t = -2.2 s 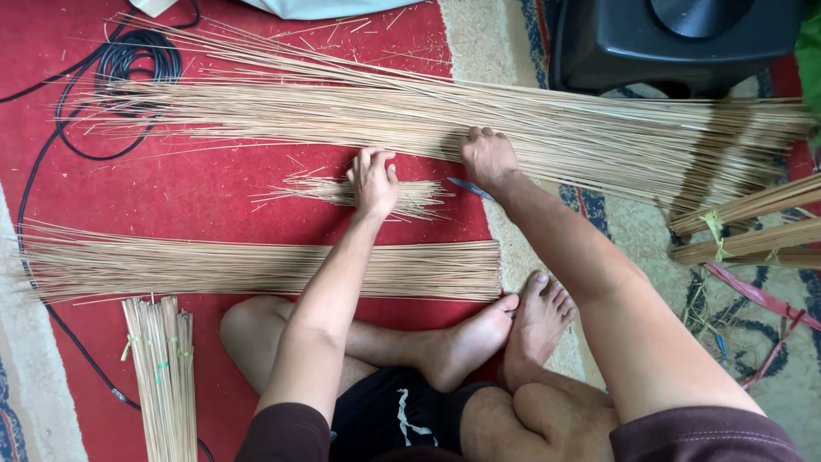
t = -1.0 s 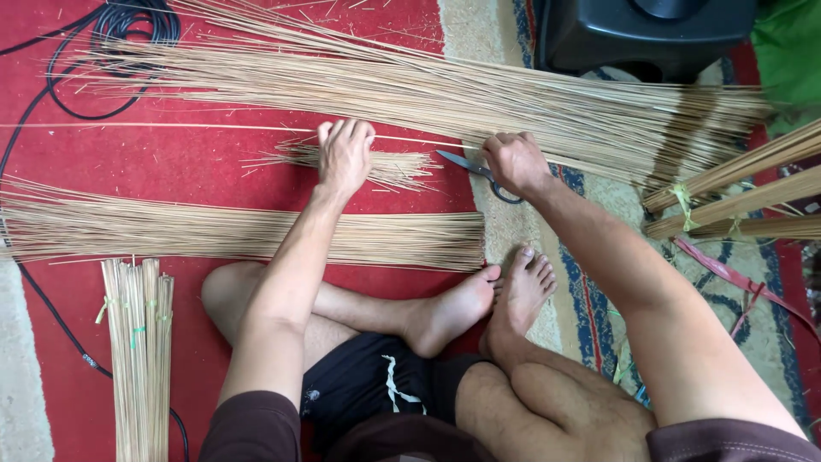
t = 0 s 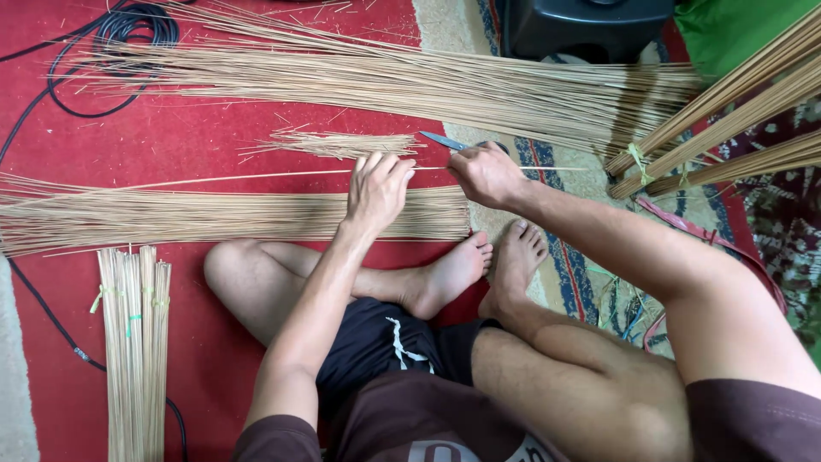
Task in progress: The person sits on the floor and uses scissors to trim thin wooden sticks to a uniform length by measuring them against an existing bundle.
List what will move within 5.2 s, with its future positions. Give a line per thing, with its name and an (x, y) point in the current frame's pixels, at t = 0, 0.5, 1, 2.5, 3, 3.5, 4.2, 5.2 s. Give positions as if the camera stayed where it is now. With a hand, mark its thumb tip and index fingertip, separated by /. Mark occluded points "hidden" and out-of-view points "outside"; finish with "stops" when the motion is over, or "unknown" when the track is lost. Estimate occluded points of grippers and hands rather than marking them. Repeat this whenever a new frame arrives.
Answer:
long thin wooden stick: (336, 172) (339, 188) (324, 149) (368, 187) (372, 186) (325, 178) (324, 186) (340, 192)
left hand: (413, 170)/(413, 165) (392, 185)/(387, 164) (403, 214)/(400, 205) (426, 251)/(424, 230) (371, 190)/(378, 185) (395, 199)/(395, 179) (498, 272)/(511, 264) (419, 192)/(419, 190)
right hand: (451, 174)/(456, 172) (427, 183)/(424, 183) (437, 145)/(436, 146) (446, 189)/(449, 191) (464, 189)/(469, 191) (490, 189)/(486, 190) (486, 197)/(480, 197) (495, 185)/(496, 181)

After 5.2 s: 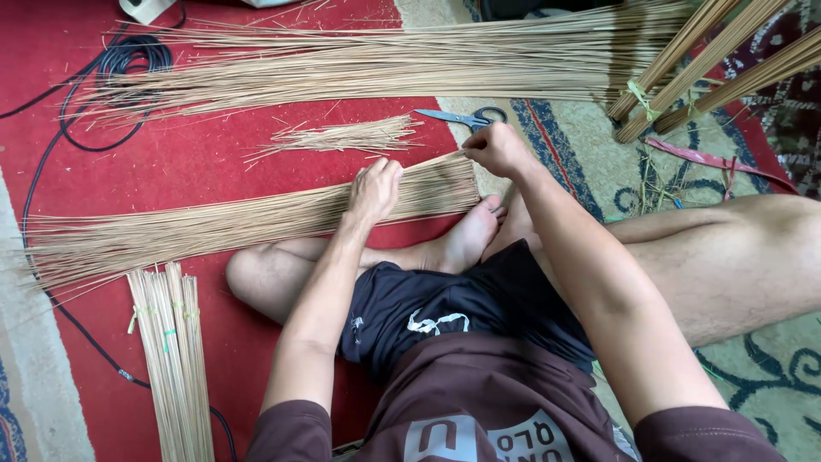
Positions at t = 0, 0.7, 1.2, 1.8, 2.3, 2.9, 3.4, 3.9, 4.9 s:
long thin wooden stick: (321, 190) (307, 181) (310, 193) (279, 195) (336, 204) (338, 194) (328, 190) (321, 188) (349, 159)
left hand: (398, 177)/(398, 175) (392, 152)/(387, 162) (386, 164)/(390, 175) (391, 181)/(389, 184) (403, 197)/(405, 200) (406, 198)/(405, 197) (375, 190)/(374, 190) (362, 187)/(361, 187) (345, 157)/(338, 142)
right hand: (469, 155)/(470, 151) (459, 138)/(489, 119) (456, 141)/(479, 123) (415, 183)/(410, 184) (430, 201)/(427, 199) (421, 201)/(422, 200) (433, 198)/(440, 201) (462, 200)/(468, 206) (442, 199)/(438, 207)

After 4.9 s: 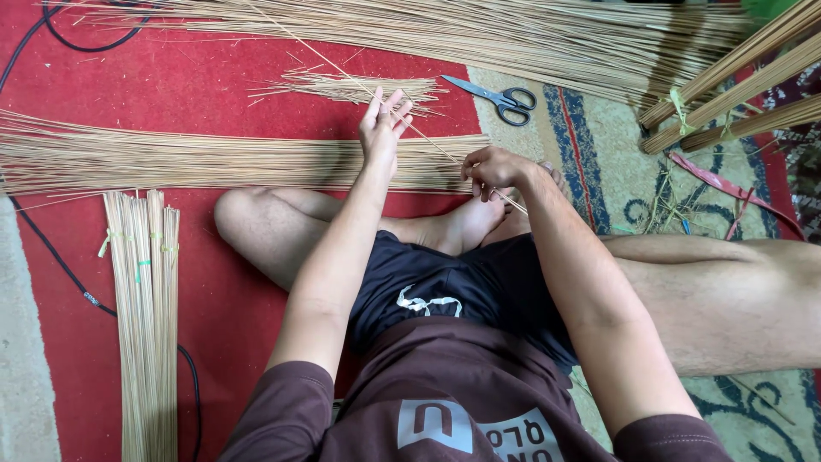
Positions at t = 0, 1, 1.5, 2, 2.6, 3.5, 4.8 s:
black-handled scissors: (495, 99) (495, 99) (503, 112) (445, 114) (423, 122) (421, 123) (509, 116)
long thin wooden stick: (385, 108) (375, 128) (388, 147) (401, 143) (405, 150) (406, 151) (472, 198)
left hand: (381, 105)/(375, 87) (366, 124)/(370, 113) (391, 149)/(390, 136) (404, 147)/(406, 135) (407, 151)/(409, 141) (409, 153)/(410, 144) (393, 156)/(399, 148)
right hand: (472, 171)/(465, 179) (470, 160)/(475, 160) (524, 136)/(535, 129) (449, 137)/(479, 121) (433, 142)/(465, 122) (436, 146)/(466, 124) (512, 143)/(533, 133)

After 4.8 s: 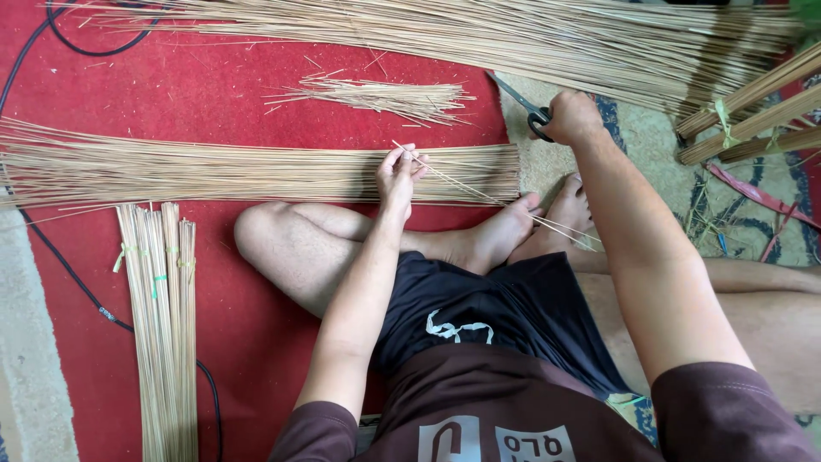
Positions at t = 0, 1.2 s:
black-handled scissors: (529, 109) (559, 149)
left hand: (405, 153)/(411, 144) (440, 158)/(454, 149)
right hand: (530, 137)/(553, 125) (458, 172)/(454, 184)

